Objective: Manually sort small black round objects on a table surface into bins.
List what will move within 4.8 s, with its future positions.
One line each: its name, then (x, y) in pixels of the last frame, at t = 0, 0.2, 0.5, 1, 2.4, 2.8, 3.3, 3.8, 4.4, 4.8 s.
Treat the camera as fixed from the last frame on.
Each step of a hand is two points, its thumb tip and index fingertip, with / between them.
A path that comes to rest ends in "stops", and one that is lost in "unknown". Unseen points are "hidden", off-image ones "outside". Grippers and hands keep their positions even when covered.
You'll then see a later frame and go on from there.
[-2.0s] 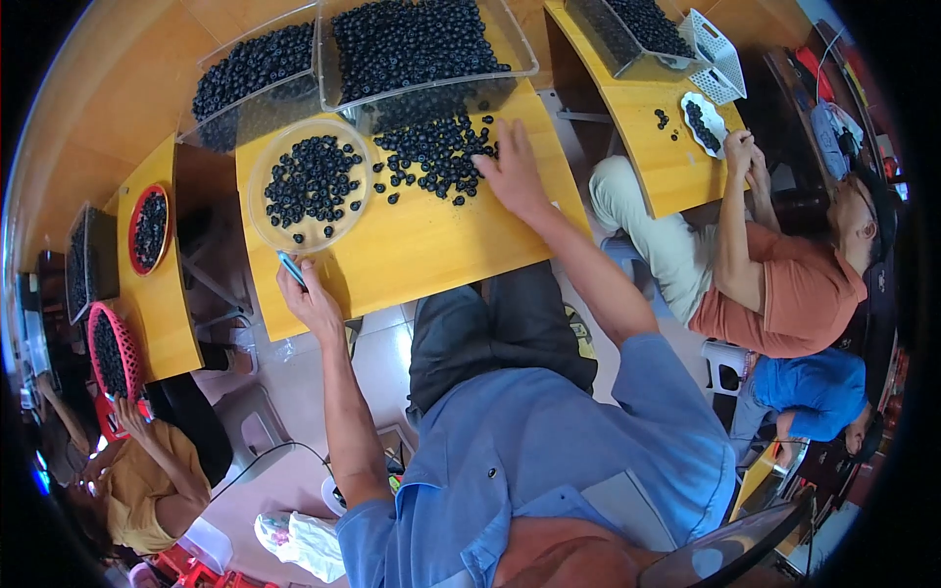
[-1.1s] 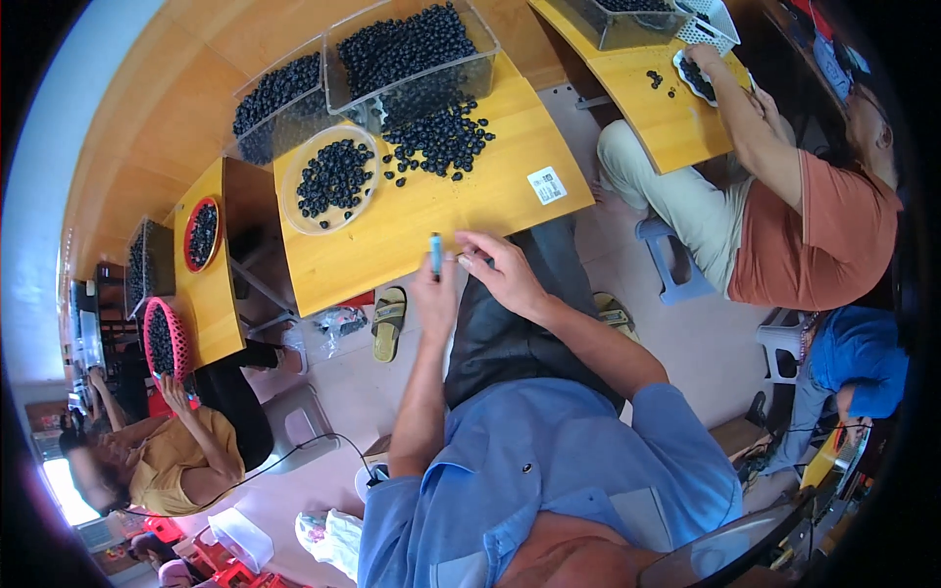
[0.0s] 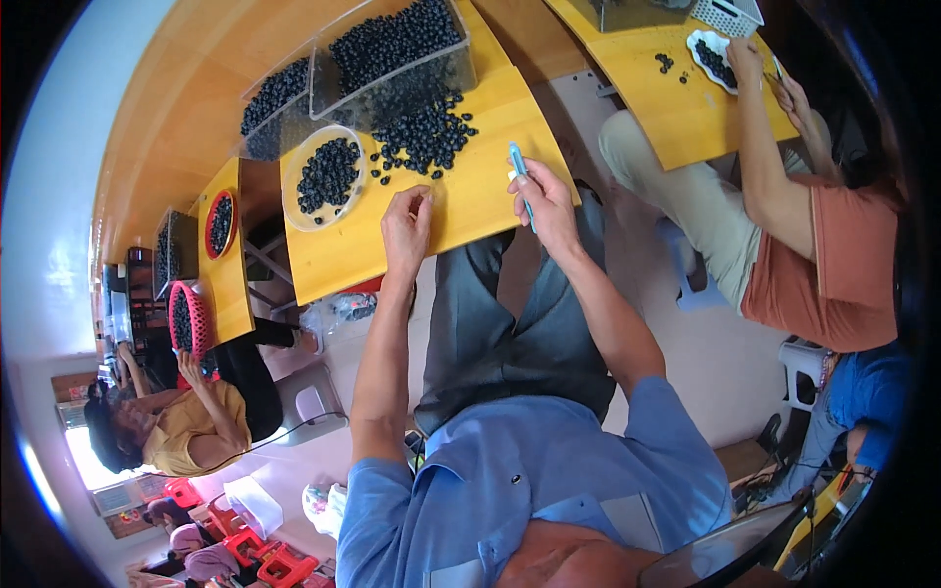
light blue pen-shaped knife: (520, 173) (524, 159) (532, 155) (542, 145) (520, 156) (486, 159) (468, 168) (461, 182) (461, 184) (468, 177)
left hand: (429, 199)/(425, 191) (442, 181)/(435, 171) (449, 176)/(439, 171) (433, 167)/(432, 161) (440, 172)/(436, 167) (440, 180)/(435, 173) (444, 184)/(439, 178) (451, 186)/(441, 171) (449, 186)/(439, 170) (449, 185)/(432, 171)
right hand: (518, 178)/(508, 160) (519, 169)/(515, 147) (531, 168)/(527, 145) (537, 161)/(536, 139) (518, 172)/(518, 150) (494, 166)/(483, 148) (484, 178)/(476, 162) (483, 191)/(469, 174) stops

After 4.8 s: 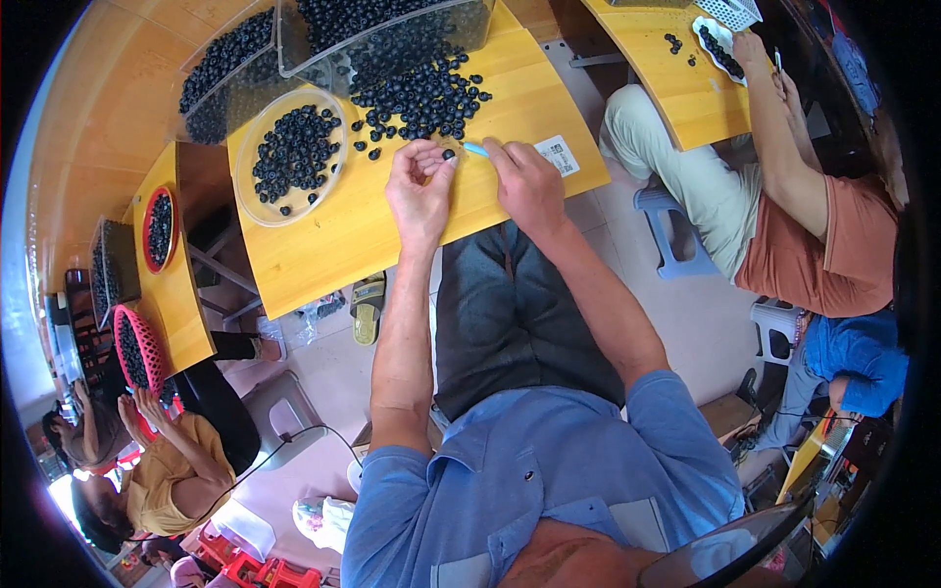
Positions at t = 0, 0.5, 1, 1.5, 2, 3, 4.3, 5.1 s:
light blue pen-shaped knife: (478, 150) (478, 150) (477, 149) (478, 152) (476, 154) (477, 154) (465, 171) (474, 157)
small black round piece: (448, 153) (381, 152) hidden hidden hidden hidden hidden hidden
small black round piece: (373, 153) (374, 153) (374, 153) (389, 159) (435, 168) (426, 169) (443, 170) hidden
left hand: (452, 159)/(432, 142) (381, 154)/(372, 146) (371, 156)/(364, 144) (392, 166)/(383, 153) (444, 172)/(435, 164) (434, 173)/(428, 161) (448, 175)/(431, 155) (313, 137)/(304, 126)
right hand: (501, 167)/(487, 142) (505, 166)/(493, 142) (500, 163)/(489, 142) (500, 163)/(491, 145) (499, 166)/(489, 146) (498, 164)/(490, 147) (491, 181)/(476, 160) (500, 168)/(487, 148)

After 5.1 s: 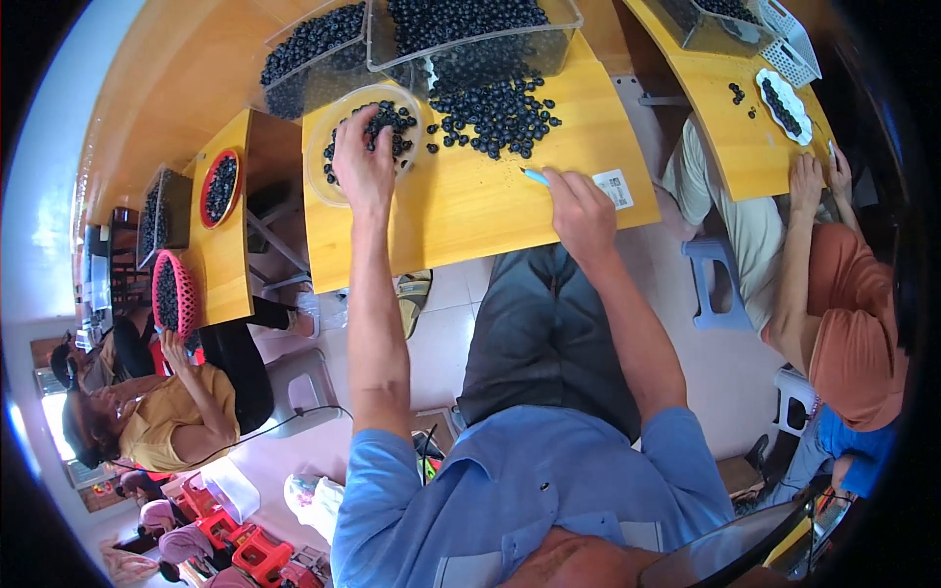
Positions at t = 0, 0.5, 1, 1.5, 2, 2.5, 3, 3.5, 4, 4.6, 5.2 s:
small black round piece: (432, 147) (464, 161) (495, 177) (505, 179) (510, 181) (509, 181) (447, 165) hidden hidden hidden hidden
small black round piece: (448, 141) (448, 141) (448, 141) (448, 141) (448, 141) (448, 141) (448, 141) hidden hidden (499, 178) (506, 181)
left hand: (389, 131)/(383, 120) (430, 150)/(435, 137) (500, 181)/(495, 170) (508, 185)/(498, 164) (511, 187)/(500, 162) (511, 187)/(495, 164) (448, 167)/(442, 157) (447, 151)/(452, 133) (459, 175)/(467, 160) (500, 182)/(494, 173) (508, 188)/(498, 166)

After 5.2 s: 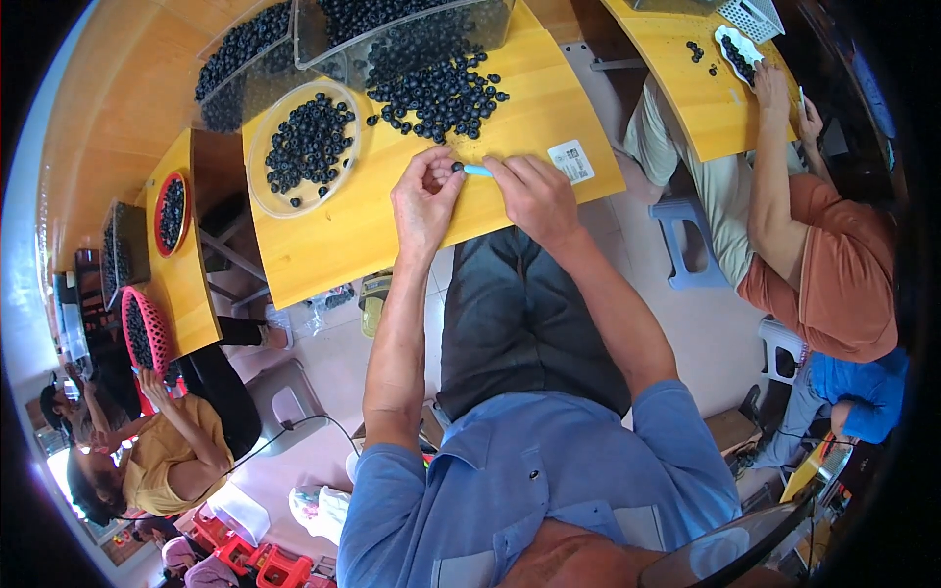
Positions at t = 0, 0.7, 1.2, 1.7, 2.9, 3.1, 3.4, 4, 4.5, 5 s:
small black round piece: hidden hidden hidden hidden (427, 152) (438, 167) (447, 162) (453, 164) stops
left hand: (460, 172)/(448, 151) (456, 171)/(436, 149) (367, 155)/(360, 147) (372, 117)/(368, 109) (428, 157)/(426, 146) (443, 168)/(441, 156) (453, 168)/(445, 155) (454, 170)/(448, 159) (456, 174)/(448, 162) (460, 174)/(443, 154)

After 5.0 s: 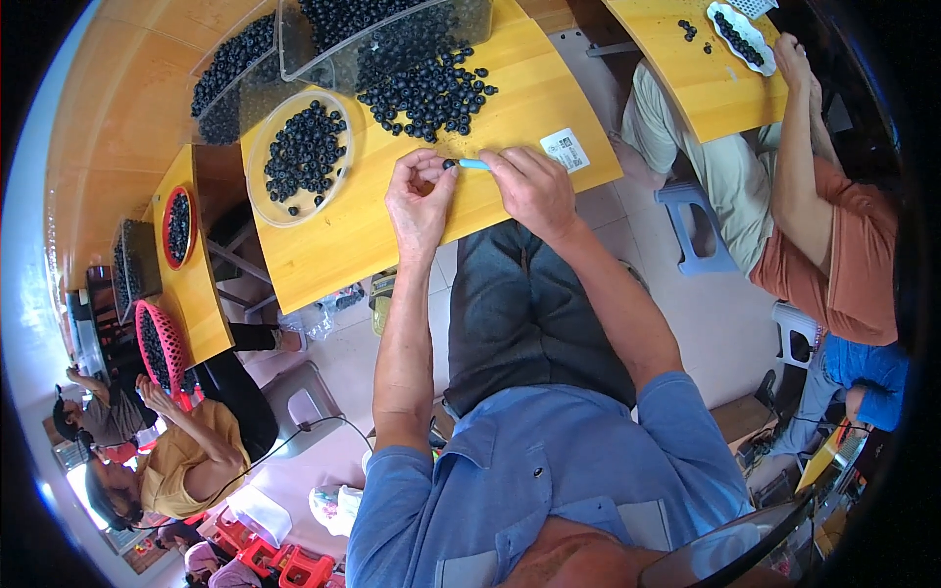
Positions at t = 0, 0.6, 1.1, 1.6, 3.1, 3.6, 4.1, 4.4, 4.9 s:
small black round piece: hidden hidden hidden hidden hidden (413, 142) (448, 160) stops
left hand: (454, 171)/(436, 152) (456, 173)/(437, 155) (451, 174)/(434, 162) (453, 171)/(437, 160) (428, 139)/(430, 122) (409, 144)/(406, 129) (451, 168)/(437, 151) stops

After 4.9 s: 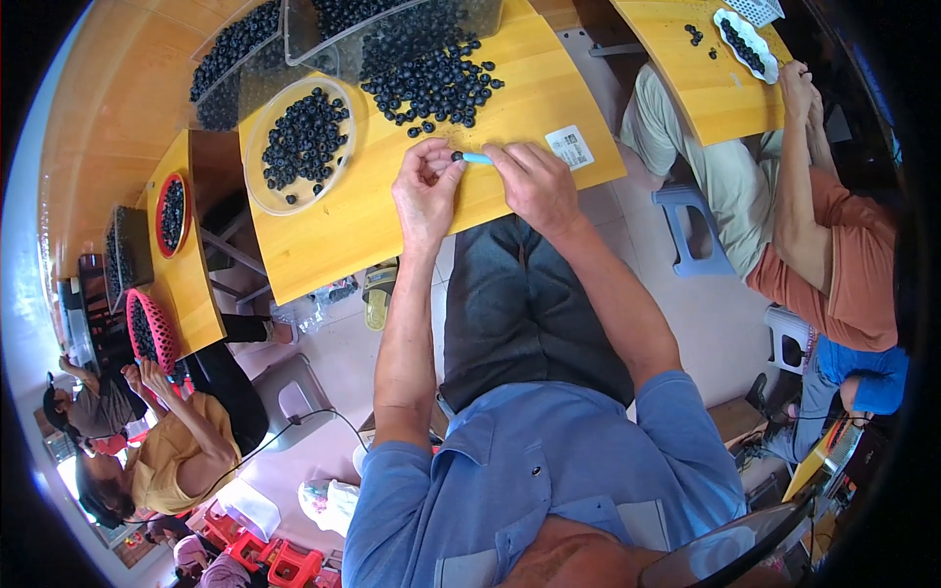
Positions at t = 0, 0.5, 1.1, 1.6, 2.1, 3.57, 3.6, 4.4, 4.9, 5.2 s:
small black round piece: (456, 156) (421, 153) hidden hidden hidden hidden hidden hidden hidden hidden
small black round piece: (413, 131) (413, 131) (413, 131) (430, 143) (456, 150) hidden hidden hidden hidden hidden
small black round piece: (428, 126) (428, 126) (428, 126) (428, 126) (428, 126) (428, 126) (428, 126) (421, 138) (418, 146) (416, 149)
left hand: (459, 162)/(442, 141) (415, 158)/(409, 150) (415, 140)/(404, 129) (435, 150)/(429, 137) (458, 155)/(442, 134) (333, 127)/(332, 109) (352, 129)/(357, 111) (429, 140)/(428, 131) (421, 150)/(420, 136) (423, 154)/(419, 141)

